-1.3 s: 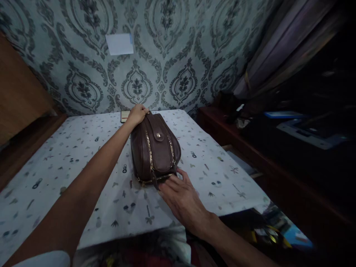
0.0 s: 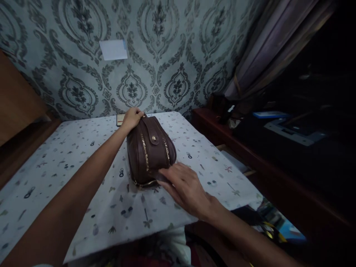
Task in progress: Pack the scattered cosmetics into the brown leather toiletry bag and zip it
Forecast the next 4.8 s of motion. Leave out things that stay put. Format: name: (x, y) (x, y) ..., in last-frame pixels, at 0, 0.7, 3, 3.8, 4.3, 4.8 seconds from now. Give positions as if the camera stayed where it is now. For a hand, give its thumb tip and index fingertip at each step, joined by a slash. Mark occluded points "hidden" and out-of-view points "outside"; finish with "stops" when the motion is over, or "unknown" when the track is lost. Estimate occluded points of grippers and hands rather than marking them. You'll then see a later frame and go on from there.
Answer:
left hand: (142, 112)/(142, 116) (143, 113)/(142, 116) (151, 186)/(156, 175) (110, 192)/(118, 182) (123, 192)/(131, 183) (121, 186)/(129, 176)
right hand: (159, 183)/(159, 182) (147, 145)/(150, 148) unknown

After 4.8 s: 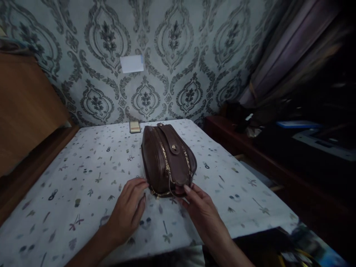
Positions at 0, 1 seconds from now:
left hand: (143, 197)/(151, 186) (146, 178)/(142, 158)
right hand: (184, 184)/(183, 185) (190, 147)/(186, 144)

